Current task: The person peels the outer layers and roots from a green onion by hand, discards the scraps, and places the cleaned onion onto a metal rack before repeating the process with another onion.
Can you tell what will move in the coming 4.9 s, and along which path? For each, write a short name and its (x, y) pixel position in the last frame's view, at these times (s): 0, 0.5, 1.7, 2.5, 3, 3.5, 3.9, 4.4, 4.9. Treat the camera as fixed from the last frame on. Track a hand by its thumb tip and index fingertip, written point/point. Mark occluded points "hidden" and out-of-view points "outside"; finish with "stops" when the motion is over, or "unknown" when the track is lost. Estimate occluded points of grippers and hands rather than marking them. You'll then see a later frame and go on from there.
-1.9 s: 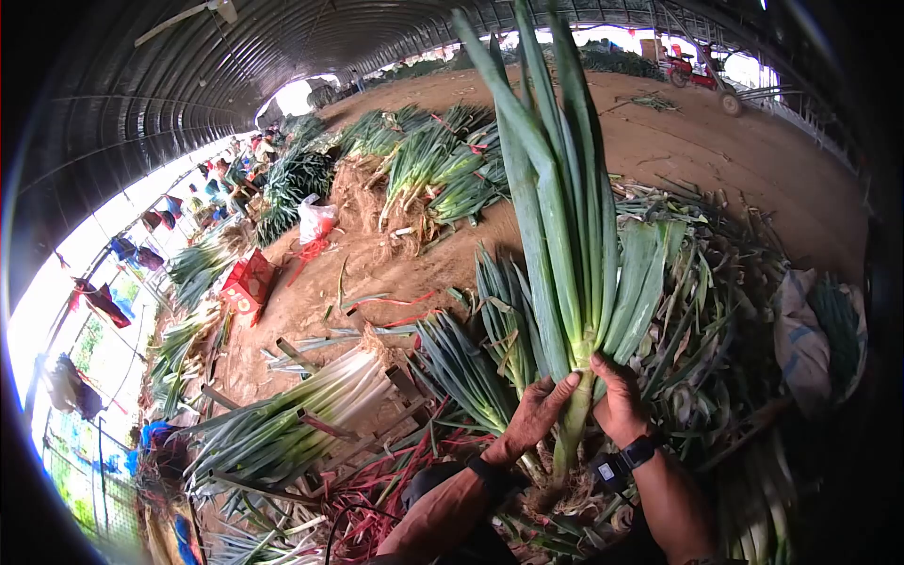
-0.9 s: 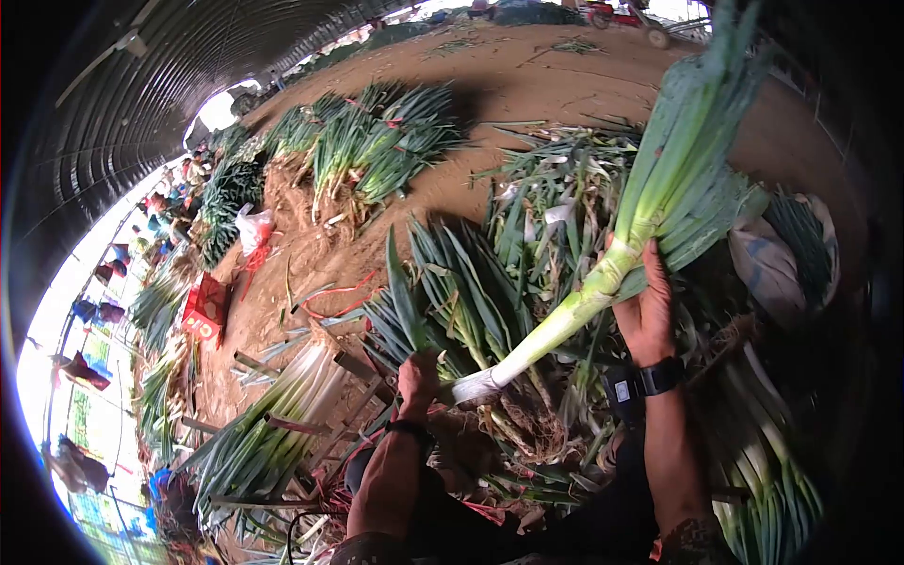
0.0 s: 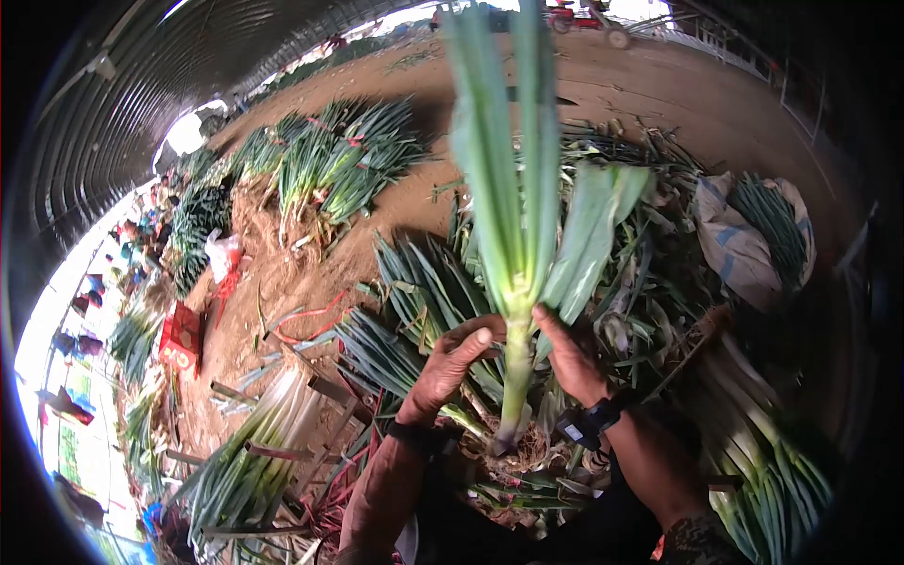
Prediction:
large green onion: (518, 304) (332, 333) (334, 352) (378, 350) (370, 346) (390, 338) (373, 341) (317, 356) (288, 373)
torn green outer leaf: hidden hidden (300, 279) (371, 274) (356, 277) (380, 278) (399, 279) (462, 294) (433, 336)
left hand: (486, 330)/(501, 324) (324, 321)/(336, 312) (312, 349)/(336, 331) (361, 351)/(372, 335) (347, 342)/(359, 330) (352, 341)/(374, 323) (365, 339)/(377, 329) (286, 354)/(312, 337) (254, 374)/(271, 357)
right hand: (542, 310)/(534, 315) (499, 406)/(501, 409) (419, 441)/(417, 429) (399, 370)/(409, 373) (401, 366)/(411, 360) (424, 337)/(431, 349) (418, 345)/(421, 355) (489, 337)/(477, 355) (481, 396)/(489, 366)

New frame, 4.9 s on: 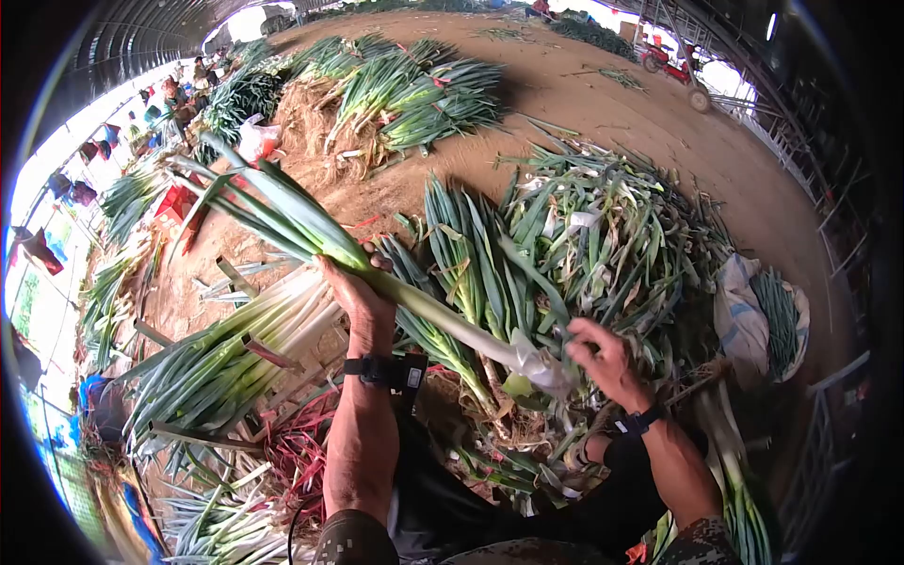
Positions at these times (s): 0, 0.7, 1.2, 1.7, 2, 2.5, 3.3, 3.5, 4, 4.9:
large green onion: (360, 266) (400, 250) (400, 246) (350, 251) (332, 258) (346, 265) (333, 259) (337, 244) (349, 246) (341, 246)
pale outer onion peel: (541, 370) (517, 391) (525, 411) (520, 414) (487, 389) (488, 383) (600, 394) (623, 251) (589, 242) (589, 242)
left hand: (316, 254)/(346, 241) (398, 236)/(428, 241) (405, 233)/(429, 245) (353, 232)/(372, 245) (334, 239)/(354, 248) (347, 244)/(369, 255) (332, 241)/(355, 243) (338, 235)/(360, 232) (351, 226)/(370, 228) (338, 227)/(362, 223)
right hand: (570, 349)/(575, 326) (499, 387)/(506, 356) (497, 391)/(525, 376) (554, 459)/(579, 459) (545, 393)/(546, 372) (485, 358)/(481, 355) (622, 367)/(625, 359) (665, 257)/(680, 217) (520, 394)/(539, 396) (551, 406)/(558, 393)

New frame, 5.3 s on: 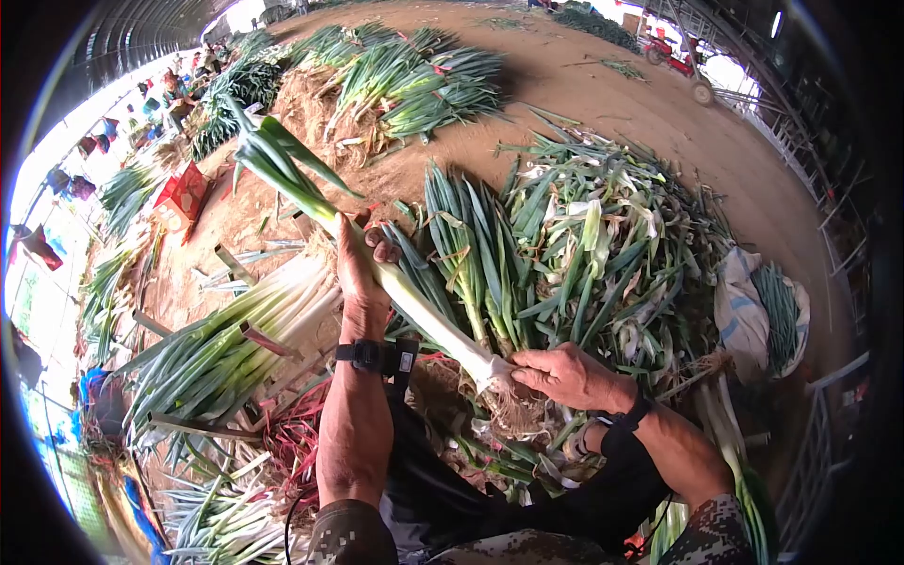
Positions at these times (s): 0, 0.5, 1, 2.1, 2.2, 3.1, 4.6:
large green onion: (345, 233) (364, 231) (342, 236) (343, 234) (350, 238) (334, 230) (366, 222)
left hand: (337, 216)/(368, 212) (358, 214)/(388, 216) (339, 221)/(361, 229) (344, 218)/(359, 226) (347, 219)/(359, 227) (329, 220)/(342, 207) (341, 226)/(403, 207)
right hand: (521, 376)/(511, 358) (522, 399)/(530, 396) (612, 360)/(610, 321) (501, 373)/(521, 378) (495, 361)/(510, 374) (556, 360)/(554, 350) (526, 327)/(521, 330)

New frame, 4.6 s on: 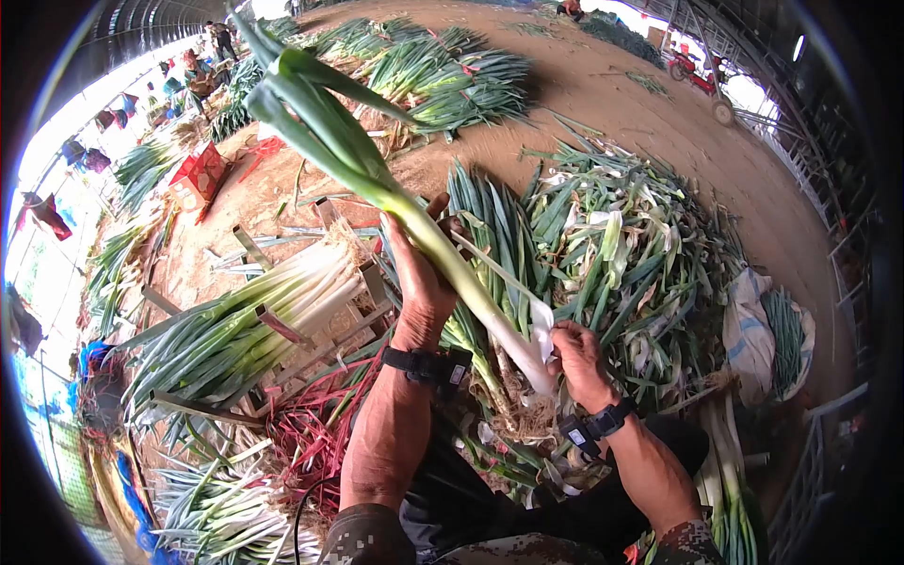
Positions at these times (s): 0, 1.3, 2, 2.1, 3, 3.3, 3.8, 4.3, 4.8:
large green onion: (405, 212) (357, 221) (358, 220) (358, 219) (362, 224) (361, 219) (375, 227) (378, 215) (388, 228)
left hand: (380, 214)/(443, 200) (346, 227)/(404, 205) (341, 218)/(400, 201) (342, 219)/(400, 202) (355, 215)/(395, 207) (350, 218)/(402, 203) (377, 217)/(409, 208) (363, 218)/(410, 202) (364, 223)/(408, 218)
right hand: (553, 330)/(547, 333) (583, 331)/(582, 338) (532, 372)/(532, 363) (533, 372)/(531, 363) (539, 370)/(535, 372) (536, 392)/(528, 385) (534, 387)/(530, 391) (521, 383)/(515, 365) (545, 356)/(542, 363)

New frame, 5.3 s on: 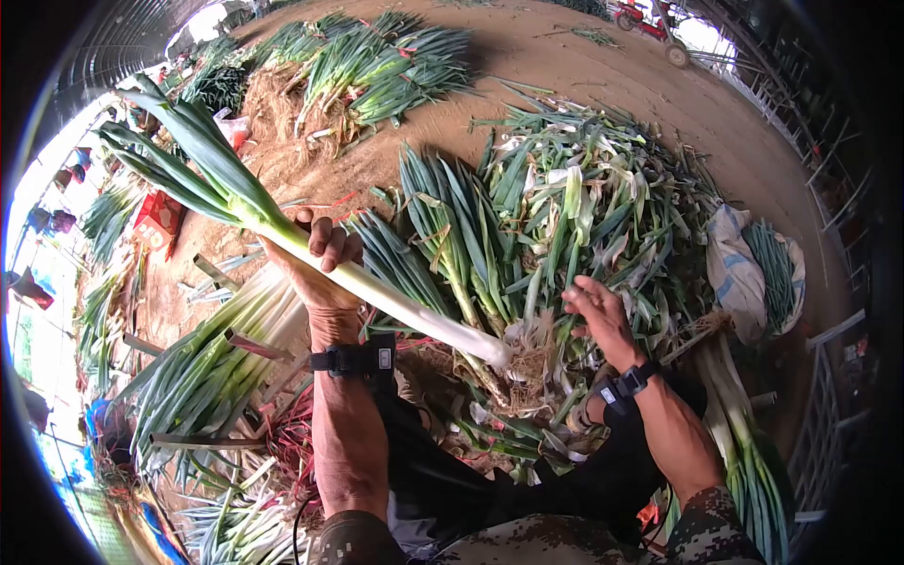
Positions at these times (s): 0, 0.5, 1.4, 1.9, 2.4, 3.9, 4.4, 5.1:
large green onion: (285, 236) (284, 233) (260, 250) (262, 257) (266, 254) (303, 248) (309, 249) (312, 251)
left hand: (265, 232)/(308, 216) (269, 229)/(312, 216) (262, 239)/(285, 239) (247, 245)/(276, 240) (248, 245)/(280, 236) (276, 244)/(326, 231) (284, 247)/(321, 235) (292, 247)/(321, 244)
right hand: (573, 291)/(571, 287) (512, 316)/(509, 319) (509, 353)/(502, 347) (519, 346)/(518, 335) (501, 379)/(505, 358) (503, 377)/(506, 363) (506, 365)/(510, 347) (507, 360)/(511, 354)

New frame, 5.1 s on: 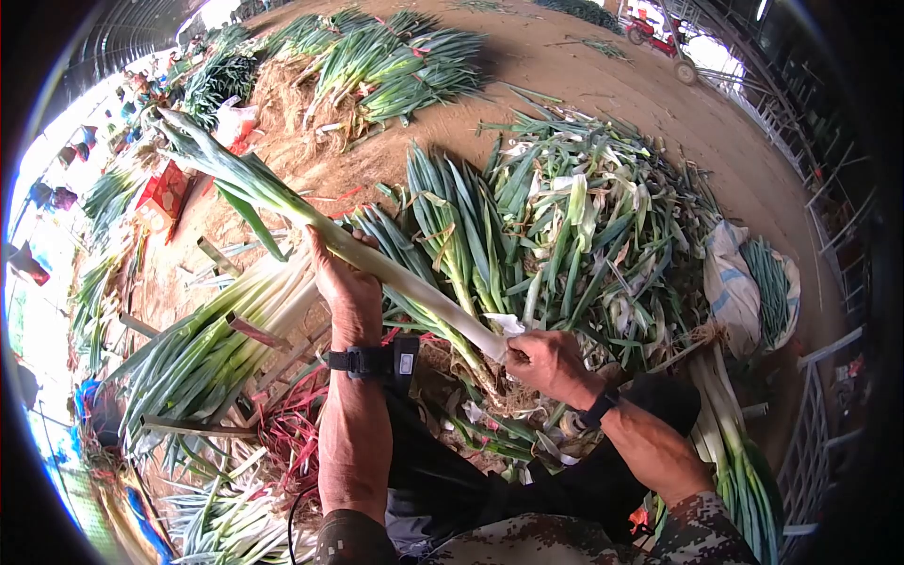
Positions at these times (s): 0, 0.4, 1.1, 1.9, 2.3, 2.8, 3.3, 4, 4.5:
large green onion: (328, 234) (322, 231) (321, 235) (302, 238) (299, 223) (308, 217) (331, 211) (372, 211) (407, 206)
left hand: (307, 230)/(336, 229) (302, 228)/(333, 215) (299, 229)/(328, 212) (285, 231)/(323, 201) (291, 230)/(331, 199) (291, 221)/(335, 194) (323, 210)/(361, 192) (407, 205)/(397, 206) (374, 191)/(425, 199)
right hand: (512, 354)/(516, 349) (521, 346)/(524, 344) (511, 358)/(513, 350) (523, 356)/(518, 334) (480, 394)/(482, 378) (476, 377)/(485, 363) (462, 321)/(462, 302) (482, 352)/(488, 300) (502, 375)/(503, 334)

